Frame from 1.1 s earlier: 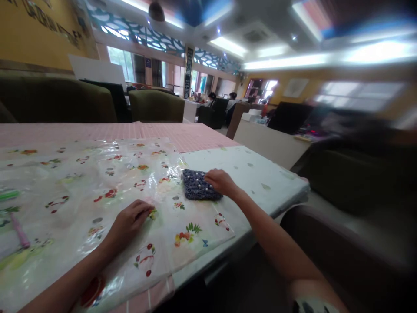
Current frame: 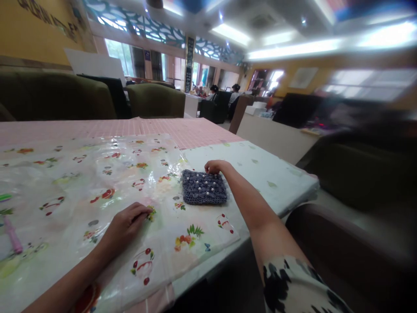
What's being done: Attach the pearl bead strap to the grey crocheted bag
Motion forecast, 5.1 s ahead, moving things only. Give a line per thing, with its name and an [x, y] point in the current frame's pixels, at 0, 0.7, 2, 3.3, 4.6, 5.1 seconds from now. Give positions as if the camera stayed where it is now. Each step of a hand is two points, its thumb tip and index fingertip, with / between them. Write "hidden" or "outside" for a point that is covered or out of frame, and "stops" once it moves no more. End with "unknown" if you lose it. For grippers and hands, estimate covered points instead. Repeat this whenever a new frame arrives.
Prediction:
grey crocheted bag with pearls: [204, 188] [206, 192] [207, 196] [141, 204] [135, 223] [133, 221]
left hand: [148, 214]/[152, 214] [148, 214]/[152, 214] [150, 215]/[152, 215] [109, 200]/[123, 190] [100, 216]/[91, 230] [90, 211]/[95, 216]
right hand: [210, 176]/[207, 176] [211, 180]/[207, 179] [217, 185]/[214, 184] [140, 179]/[145, 184] [147, 200]/[165, 204] [158, 190]/[172, 197]

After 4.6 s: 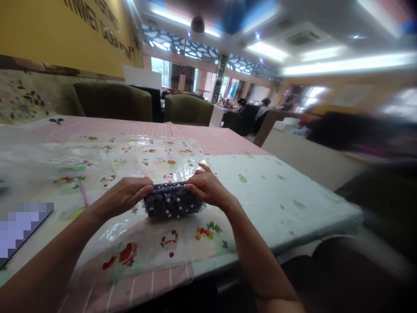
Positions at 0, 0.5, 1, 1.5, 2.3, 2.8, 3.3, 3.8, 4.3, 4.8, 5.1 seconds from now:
grey crocheted bag with pearls: [173, 201] [172, 199] [175, 220] [170, 209] [162, 199] [160, 191] [159, 195] [157, 196] [159, 195] [157, 196] [153, 198]
left hand: [152, 189]/[143, 199] [146, 183]/[147, 189] [157, 194]/[155, 200] [152, 187]/[151, 188] [143, 177]/[140, 179] [156, 182]/[159, 175] [161, 184]/[163, 186] [164, 186]/[165, 188] [166, 185]/[166, 188] [165, 184]/[166, 189] [160, 183]/[162, 187]
right hand: [184, 185]/[196, 193] [193, 179]/[201, 189] [187, 190]/[196, 196] [190, 183]/[199, 191] [178, 186]/[180, 188] [173, 184]/[174, 190] [171, 187]/[172, 191] [173, 189]/[169, 191] [173, 191]/[172, 192] [170, 190]/[172, 191] [164, 189]/[165, 188]

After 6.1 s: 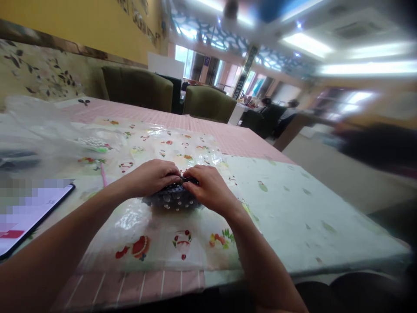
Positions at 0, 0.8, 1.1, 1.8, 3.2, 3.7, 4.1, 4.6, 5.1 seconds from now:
grey crocheted bag with pearls: [173, 197] [172, 195] [172, 195] [171, 197] [173, 198] [171, 193] [174, 193] [175, 194] [185, 187]
left hand: [180, 178]/[180, 182] [178, 181]/[179, 181] [177, 181]/[179, 181] [178, 181]/[183, 183] [183, 178]/[182, 183] [181, 176]/[179, 180] [183, 176]/[182, 178] [184, 174]/[185, 174] [175, 174]/[167, 171]
right hand: [184, 183]/[183, 182] [184, 177]/[185, 181] [184, 177]/[185, 181] [184, 177]/[184, 180] [189, 180]/[185, 182] [182, 193]/[184, 186] [188, 187]/[188, 187] [192, 182]/[195, 185] [198, 177]/[206, 173]

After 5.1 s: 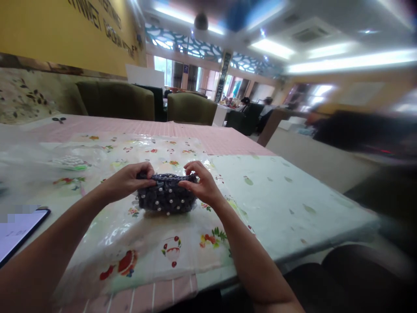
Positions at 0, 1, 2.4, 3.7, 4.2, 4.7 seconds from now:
grey crocheted bag with pearls: [167, 194] [164, 190] [157, 201] [159, 204] stops
left hand: [156, 182]/[148, 181] [148, 183]/[149, 181] [165, 187]/[163, 192] [161, 193]/[166, 192] [164, 196]/[166, 194] [162, 197]/[166, 197]
right hand: [179, 182]/[187, 176] [193, 183]/[186, 184] [175, 194]/[168, 201] [171, 189]/[171, 189] [169, 191]/[170, 190] [170, 193]/[171, 194]

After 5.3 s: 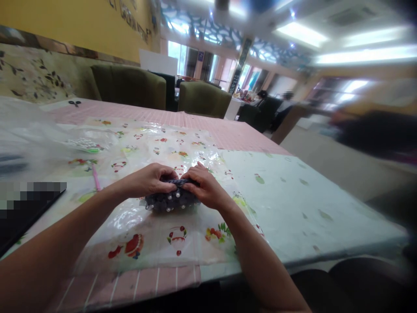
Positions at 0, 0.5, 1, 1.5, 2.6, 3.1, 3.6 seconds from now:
grey crocheted bag with pearls: [171, 197] [170, 196] [172, 195] [173, 194] [176, 190] [180, 181] [182, 184]
left hand: [173, 187]/[176, 187] [175, 186]/[177, 185] [177, 185]/[177, 186] [176, 183]/[177, 184] [176, 174]/[175, 172] [169, 167]/[162, 169] unknown
right hand: [182, 184]/[183, 186] [183, 183]/[184, 184] [183, 183]/[184, 184] [184, 184]/[183, 184] [197, 168]/[198, 168] [207, 162]/[210, 160] [204, 164]/[207, 160]

